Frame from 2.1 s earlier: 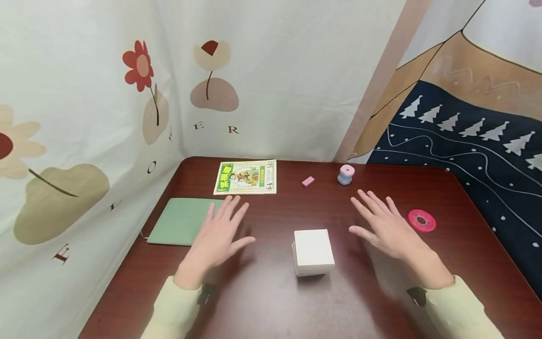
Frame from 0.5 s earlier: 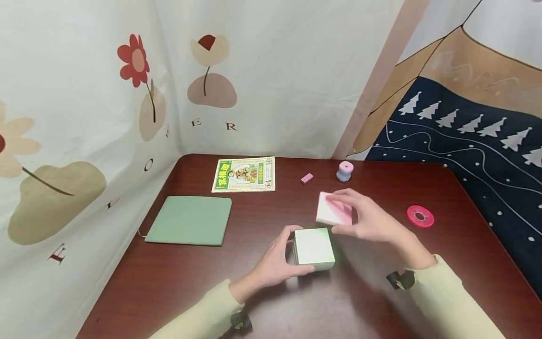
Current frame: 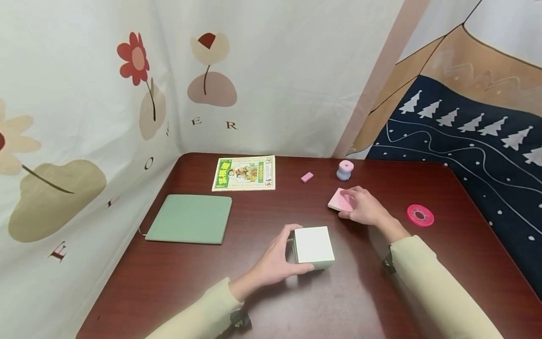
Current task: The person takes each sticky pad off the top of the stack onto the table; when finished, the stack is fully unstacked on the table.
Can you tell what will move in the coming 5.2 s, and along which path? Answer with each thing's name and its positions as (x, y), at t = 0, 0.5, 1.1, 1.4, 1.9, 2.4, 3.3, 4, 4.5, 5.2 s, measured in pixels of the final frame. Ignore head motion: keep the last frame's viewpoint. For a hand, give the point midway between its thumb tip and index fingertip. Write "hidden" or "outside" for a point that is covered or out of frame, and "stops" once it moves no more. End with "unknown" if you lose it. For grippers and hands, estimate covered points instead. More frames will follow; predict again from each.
green sticky pad: (313, 245) (313, 245) (313, 245) (313, 245) (313, 245) (338, 222) (374, 217) stops
right hand: (334, 203) (333, 205) (307, 218) (298, 248) (298, 252) (322, 230) (362, 220) (341, 216) (302, 252) (303, 250)

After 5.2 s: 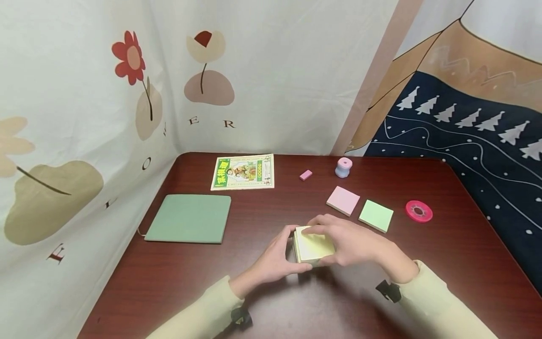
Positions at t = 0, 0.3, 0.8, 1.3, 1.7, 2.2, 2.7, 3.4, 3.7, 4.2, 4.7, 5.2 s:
yellow sticky pad: (314, 244) (317, 217) (309, 193) stops
yellow sticky pad: hidden (313, 246) (313, 246) (313, 246) (313, 246) (313, 246) (313, 246) (312, 246) (323, 245) (367, 244) (373, 247) (374, 245)
right hand: (303, 248) (306, 225) (299, 198) (297, 198) (298, 199) (293, 204) (294, 248) (300, 253) (310, 251) (352, 249) (361, 251) (340, 245)

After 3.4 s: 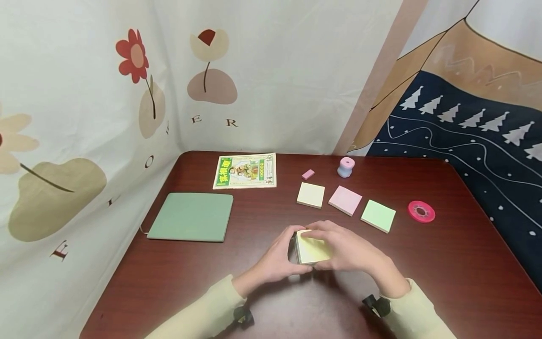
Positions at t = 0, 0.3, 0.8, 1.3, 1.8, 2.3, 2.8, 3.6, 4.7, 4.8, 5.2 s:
yellow sticky pad: (314, 246) (326, 245) (370, 244) (375, 247) stops
blue sticky pad: hidden (312, 246) (312, 246) (312, 246) (312, 246) (314, 246) (313, 246) (366, 185) (378, 187) stops
right hand: (302, 253) (312, 251) (354, 248) (363, 251) (343, 244) (306, 253) (302, 253) (355, 189) (368, 188) (368, 186) (355, 187)

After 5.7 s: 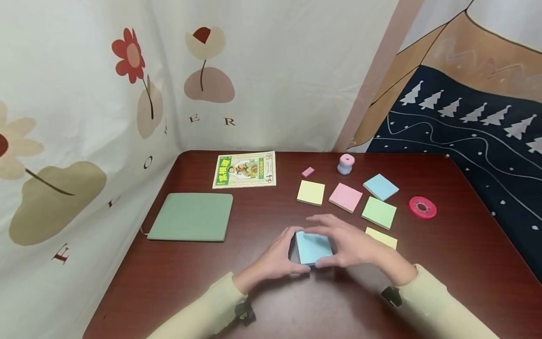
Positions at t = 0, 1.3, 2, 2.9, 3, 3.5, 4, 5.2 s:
blue sticky pad: (314, 246) (341, 226) (340, 228) (336, 225) stops
yellow sticky pad: hidden (314, 247) (314, 247) (313, 247) (314, 247) (361, 224) (415, 231) (414, 235)
right hand: (304, 247) (328, 233) (323, 226) (301, 252) (303, 252) (348, 231) (402, 234) (322, 253)

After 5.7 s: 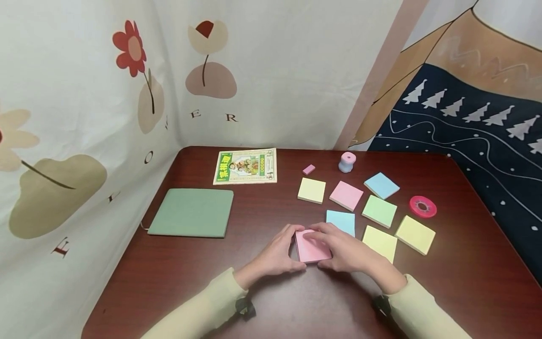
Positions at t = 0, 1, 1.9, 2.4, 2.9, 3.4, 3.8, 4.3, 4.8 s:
pink sticky pad: (313, 245) (290, 201) (277, 207) stops
blue sticky pad: hidden (312, 246) (312, 246) (312, 246) (313, 245) (317, 243) (342, 247) (345, 264) (348, 267)
right hand: (304, 250) (281, 207) (274, 207) (299, 242) (301, 251) (308, 249) (330, 254) (334, 271) (337, 275)

